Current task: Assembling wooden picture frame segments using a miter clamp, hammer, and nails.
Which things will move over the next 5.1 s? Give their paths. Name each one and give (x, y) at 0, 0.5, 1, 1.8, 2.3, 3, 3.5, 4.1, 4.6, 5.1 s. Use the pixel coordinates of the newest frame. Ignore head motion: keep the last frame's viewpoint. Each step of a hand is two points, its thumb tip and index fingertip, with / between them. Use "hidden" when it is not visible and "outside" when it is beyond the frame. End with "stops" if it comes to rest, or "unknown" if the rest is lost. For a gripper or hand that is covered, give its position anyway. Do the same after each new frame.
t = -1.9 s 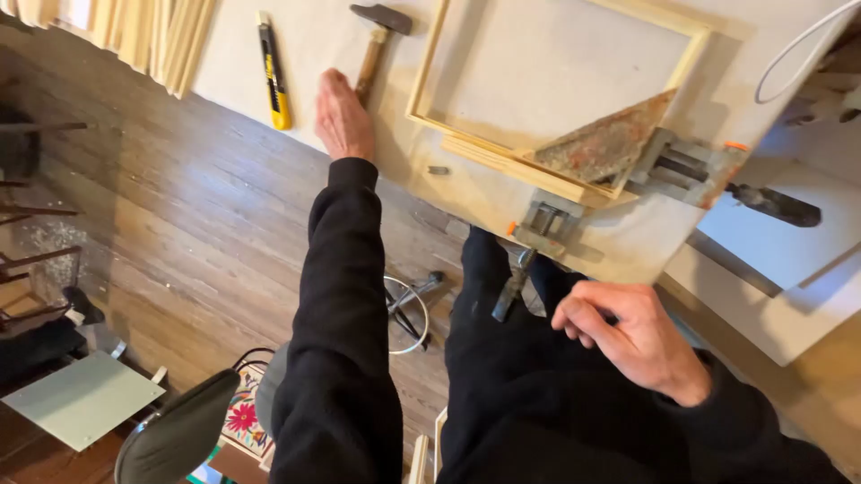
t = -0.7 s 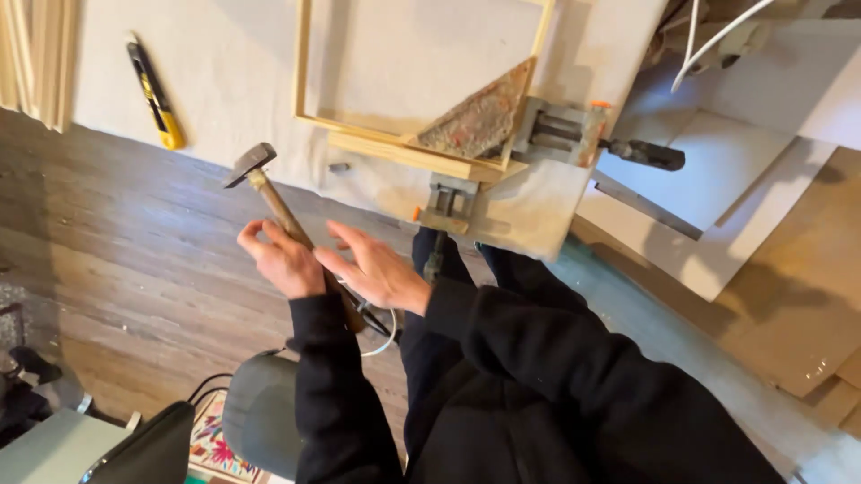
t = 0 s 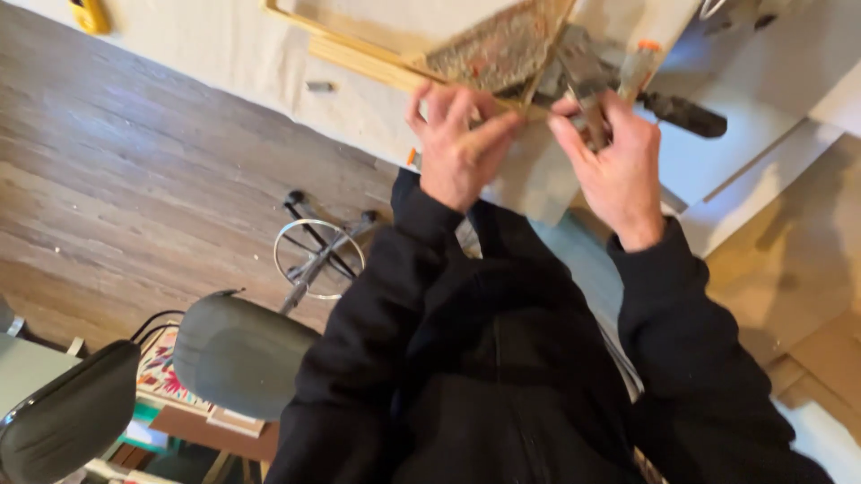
wooden-handled hammer: (589, 110) (563, 93) (552, 93) (617, 196) (570, 196) (543, 181) (553, 189) (599, 215) (551, 192) (567, 183)
left hand: (514, 131)/(519, 116) (512, 124)/(514, 110) (507, 122)/(506, 106) (503, 117)/(498, 111) (501, 119)/(493, 115) (497, 122)/(490, 108) (496, 115)/(488, 109) (508, 123)/(501, 37) (504, 103)/(492, 25) (504, 104)/(495, 36)
right hand: (564, 113)/(570, 111) (534, 104)/(558, 101) (531, 108)/(550, 98) (605, 224)/(623, 184) (572, 230)/(588, 178) (548, 215)/(554, 165) (556, 218)/(569, 170) (593, 281)/(594, 259) (573, 251)/(576, 236) (570, 244)/(573, 226)

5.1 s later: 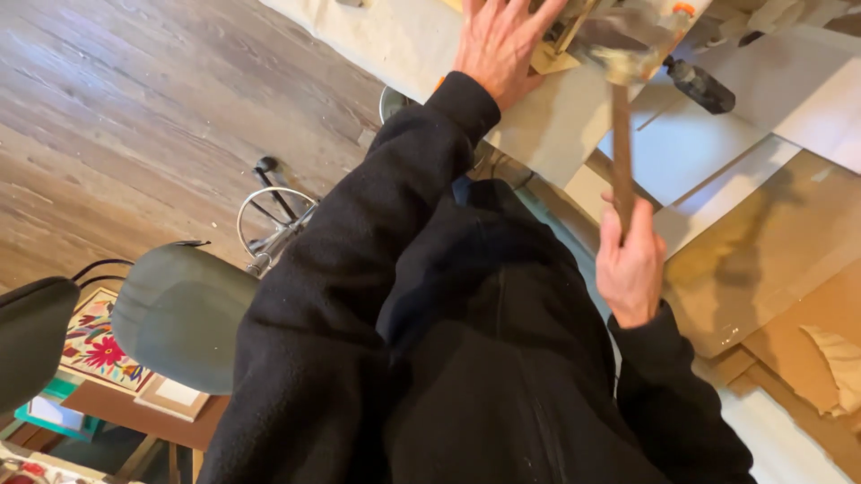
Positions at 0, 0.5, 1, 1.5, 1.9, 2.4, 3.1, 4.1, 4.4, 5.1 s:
wooden-handled hammer: (622, 141) (602, 148) (642, 147) (593, 137) (621, 117) outside outside stops
black clamp screw handle: (701, 87) (701, 87) (701, 87) (701, 87) (701, 87) (701, 87) (692, 126) (700, 131) (694, 132) (695, 120)
black clamp screw handle: hidden hidden hidden hidden hidden (441, 180) (445, 162) (439, 190) (433, 186) (442, 182)
left hand: (548, 68)/outside (546, 68)/outside (541, 67)/outside (544, 72)/outside (563, 128)/(530, 5) (215, 10)/outside (455, 183)/(435, 159) (454, 207)/(422, 190) (425, 205)/(423, 195) (444, 193)/(421, 181)
right hand: (608, 209)/(611, 192) (604, 206)/(609, 190) (611, 215)/(614, 198) (606, 200)/(610, 188) (602, 207)/(597, 182) (648, 152)/(646, 125) (660, 150)/(674, 161) (728, 107)/(682, 163) (714, 117)/(701, 142) (723, 123)/(703, 127)

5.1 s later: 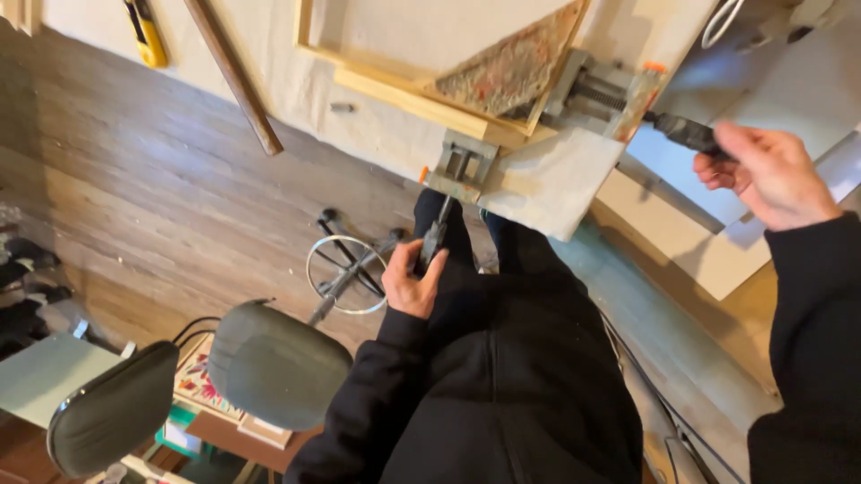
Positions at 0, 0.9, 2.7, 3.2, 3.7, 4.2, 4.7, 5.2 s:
yellow and black utility knife: (143, 27) (143, 27) (143, 27) (143, 27) (143, 27) outside (334, 185) (504, 194)
wooden picture frame: (433, 38) (433, 38) hidden hidden hidden outside stops
mottled triangular stone slab: (517, 70) (514, 70) (435, 13) stops
black clamp screw handle: (693, 136) hidden (654, 127) stops
black clamp screw handle: (430, 246) hidden (393, 230) stops
left hand: (441, 249)/(419, 240) (497, 133)/(450, 45) unknown
right hand: (726, 136)/(706, 140) (558, 113)/(561, 97) (458, 43)/(478, 5) (361, 54)/(350, 38) (339, 78)/(325, 56) (331, 164)/(329, 154) (374, 184)/(337, 136) (498, 163)/(503, 143)

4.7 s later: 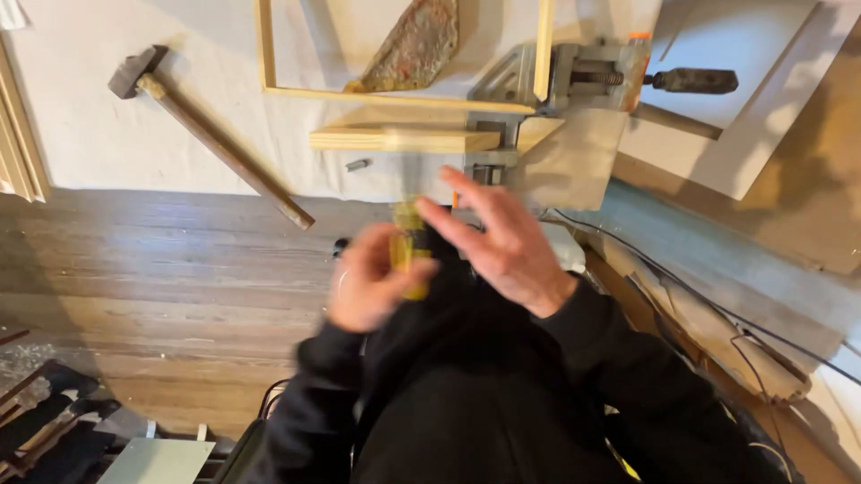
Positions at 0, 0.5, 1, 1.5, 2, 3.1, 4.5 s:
yellow and black utility knife: (410, 242) (579, 193) (571, 192) (566, 194) (594, 184) (585, 200) (88, 111)
wooden picture frame: (404, 30) (404, 30) (404, 30) (404, 30) (404, 30) (404, 30) (400, 10)
left hand: (410, 268)/(400, 240) (512, 194)/(523, 154) (515, 200)/(526, 157) (516, 199)/(528, 158) (518, 196)/(527, 157) (383, 231)/(401, 239) (234, 43)/(212, 9)
right hand: (466, 233)/(428, 205) (564, 165)/(566, 147) (556, 162)/(560, 144) (555, 159)/(557, 142) (552, 163)/(557, 148) (523, 233)/(515, 222) outside

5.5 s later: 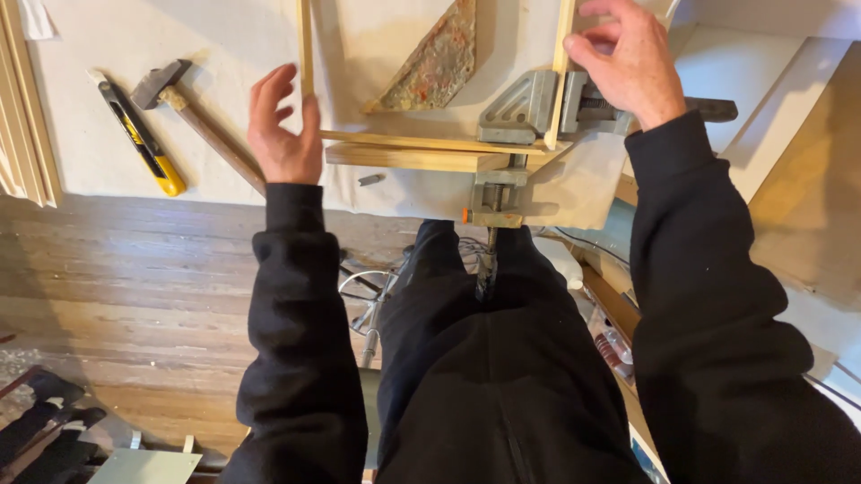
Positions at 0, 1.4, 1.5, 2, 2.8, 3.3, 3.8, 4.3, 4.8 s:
wooden picture frame: (433, 47) (430, 58) (428, 58) (449, 53) (419, 59) (417, 62) (420, 55) (416, 58) (433, 49)
mottled triangular stone slab: (433, 67) (530, 98) (531, 96) (527, 99) (492, 127) (490, 126) (484, 120) (493, 95) (512, 92)
left hand: (314, 99)/(299, 64) (497, 97)/(514, 55) (498, 96)/(514, 55) (476, 134)/(467, 66) (388, 178)/(409, 139) (390, 181)/(411, 141) (387, 181)/(408, 141) (386, 175)/(405, 137) (386, 168)/(403, 138)
right hand: (572, 42)/(585, 10) (566, 34)/(568, 24) (566, 34)/(569, 21) (570, 52)/(583, 17) (517, 159)/(470, 112) (521, 156)/(468, 110) (515, 144)/(469, 95) (545, 74)/(520, 71) (511, 184)/(537, 156)

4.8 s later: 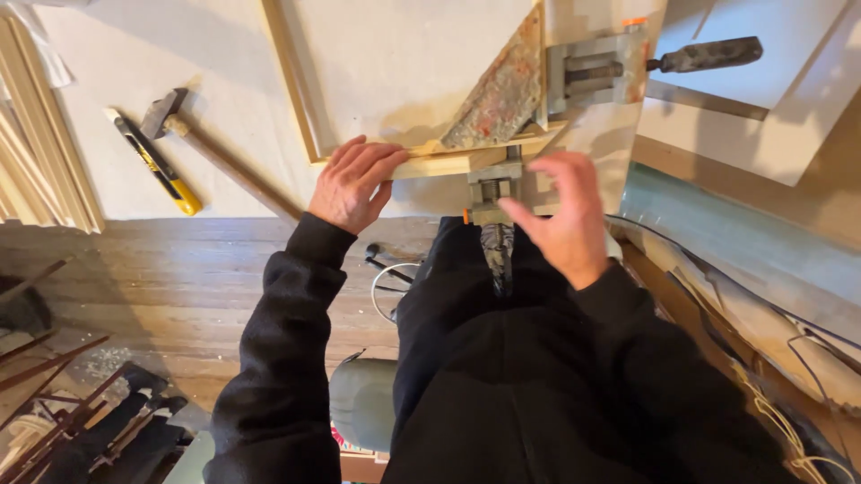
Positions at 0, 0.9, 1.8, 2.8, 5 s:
short pale wooden spacer strip: (420, 165) (448, 168) (481, 155) stops
left hand: (386, 181)/(399, 152) (392, 185)/(403, 153) (492, 189)/(514, 166) (498, 179)/(513, 160) (530, 187)/(552, 140)
right hand: (510, 192)/(534, 162) (503, 174)/(505, 153) (510, 273)/(523, 255) (502, 270)/(493, 264) unknown

